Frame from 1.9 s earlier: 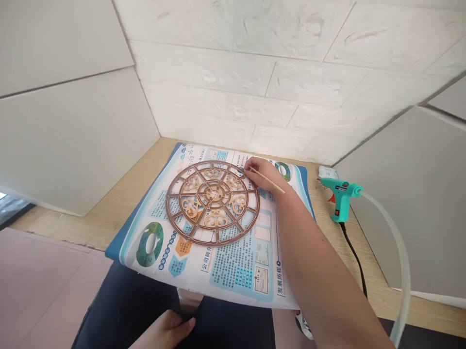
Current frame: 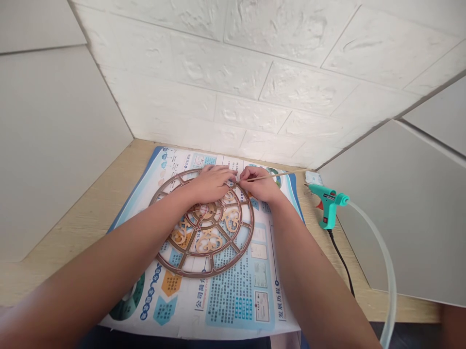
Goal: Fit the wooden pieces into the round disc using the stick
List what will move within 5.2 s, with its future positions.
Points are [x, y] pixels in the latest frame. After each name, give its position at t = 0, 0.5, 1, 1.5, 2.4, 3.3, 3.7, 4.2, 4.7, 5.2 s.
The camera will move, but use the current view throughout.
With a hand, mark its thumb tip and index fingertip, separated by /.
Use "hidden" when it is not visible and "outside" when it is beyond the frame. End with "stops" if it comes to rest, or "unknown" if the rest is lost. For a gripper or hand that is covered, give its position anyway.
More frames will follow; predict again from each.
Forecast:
thin wooden stick: [264, 177] [274, 175] [268, 176] [271, 176] [268, 176] [272, 179] [262, 186] [259, 191] [268, 166] [252, 173]
left hand: [225, 184]/[235, 182] [225, 186]/[236, 176] [227, 187]/[234, 178] [226, 187]/[234, 178] [227, 187]/[234, 180] [224, 183]/[231, 172] [222, 182]/[230, 173] [220, 179]/[225, 172] stops
right hand: [241, 184]/[246, 183] [241, 178]/[248, 177] [239, 182]/[244, 182] [240, 179]/[245, 179] [236, 181]/[242, 181] [238, 171]/[236, 174] [237, 178]/[230, 176] [237, 174]/[233, 174] [234, 175]/[233, 175] [232, 176]/[231, 176]

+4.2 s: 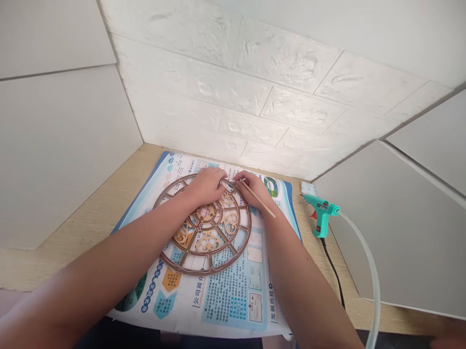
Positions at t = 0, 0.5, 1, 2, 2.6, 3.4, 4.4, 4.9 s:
thin wooden stick: [257, 198] [266, 175] [252, 181] [260, 180] [260, 178] [257, 179] [264, 186] [265, 185]
left hand: [221, 184]/[226, 178] [222, 184]/[225, 180] [222, 185]/[225, 181] [222, 185]/[225, 181] [222, 185]/[224, 181] [225, 184]/[225, 186] [222, 183]/[218, 186] [224, 183]/[223, 185]

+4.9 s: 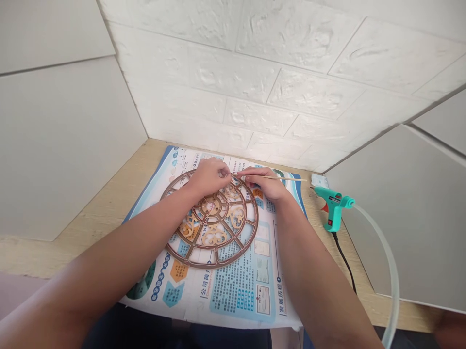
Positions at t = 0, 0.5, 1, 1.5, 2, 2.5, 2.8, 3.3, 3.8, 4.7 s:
round wooden lattice disc: [208, 216] [208, 218] [209, 217] [208, 217] [209, 218] [209, 218] [209, 218] [208, 218] [209, 218] [203, 207]
thin wooden stick: [272, 177] [272, 180] [271, 180] [272, 179] [275, 177] [273, 178] [274, 182] [272, 180] [284, 173] [281, 178]
left hand: [229, 177]/[228, 178] [230, 178]/[226, 179] [230, 178]/[224, 181] [230, 178]/[225, 182] [230, 178]/[228, 179] [230, 178]/[228, 180] [230, 178]/[225, 181] [230, 178]/[225, 181] [228, 167]/[219, 177] [217, 160]/[215, 162]
right hand: [245, 179]/[237, 174] [242, 181]/[235, 176] [242, 183]/[234, 177] [243, 182]/[235, 176] [246, 178]/[239, 173] [245, 181]/[237, 175] [242, 183]/[235, 177] [242, 183]/[235, 177] [254, 163]/[246, 170] [245, 185]/[251, 179]

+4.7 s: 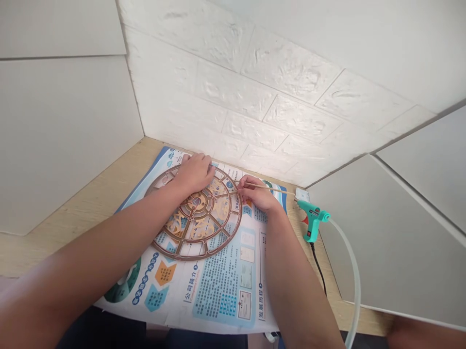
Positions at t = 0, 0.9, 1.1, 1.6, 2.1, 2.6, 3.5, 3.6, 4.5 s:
round wooden lattice disc: [194, 210] [193, 211] [193, 210] [192, 210] [193, 211] [194, 211] [194, 211] [194, 211] [201, 194]
left hand: [212, 166]/[210, 167] [211, 165]/[208, 167] [212, 165]/[208, 168] [212, 166]/[209, 168] [213, 165]/[210, 167] [213, 166]/[210, 167] [213, 166]/[210, 169] [212, 166]/[210, 168] [180, 163]/[187, 155]
right hand: [237, 192]/[243, 188] [237, 190]/[243, 186] [236, 192]/[242, 187] [234, 193]/[241, 187] [237, 194]/[242, 187] [237, 191]/[244, 186] [235, 194]/[244, 188] [235, 193]/[244, 188] [241, 180]/[250, 180]

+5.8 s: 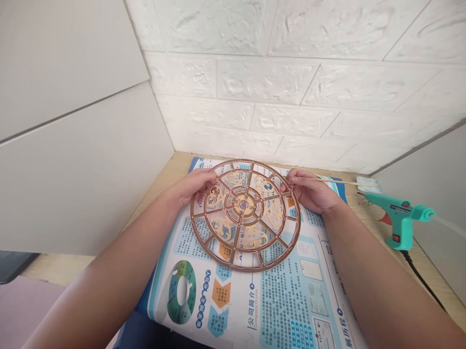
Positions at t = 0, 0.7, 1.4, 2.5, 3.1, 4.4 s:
round wooden lattice disc: [245, 213] [243, 224] hidden [241, 228] stops
thin wooden stick: [326, 180] [273, 206] [263, 206] stops
right hand: [289, 179]/[292, 182] [242, 193]/[237, 189] [238, 198]/[231, 196] [236, 197]/[232, 198] [237, 203]/[228, 201] [236, 201]/[230, 199]

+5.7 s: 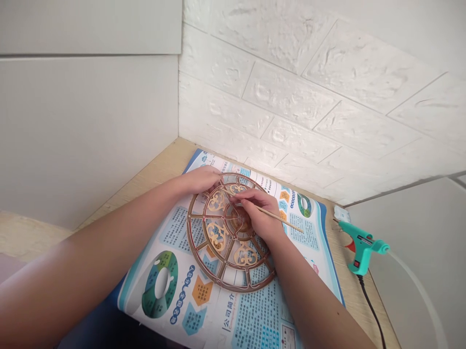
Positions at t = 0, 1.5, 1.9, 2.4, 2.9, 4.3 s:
round wooden lattice disc: [234, 231] [241, 227] [247, 227] [250, 228] [252, 229] [252, 232]
thin wooden stick: [266, 211] [282, 199] [295, 202] [294, 205] [295, 207] [297, 209]
left hand: [223, 184]/[220, 187] [222, 191]/[235, 177] [220, 192]/[234, 174] [222, 194]/[236, 175] [222, 191]/[235, 175] [230, 177]/[230, 174]
right hand: [240, 200]/[235, 199] [260, 192]/[268, 193] [287, 211]/[287, 207] [288, 219]/[290, 213] [289, 220]/[291, 214] [284, 207]/[290, 215]

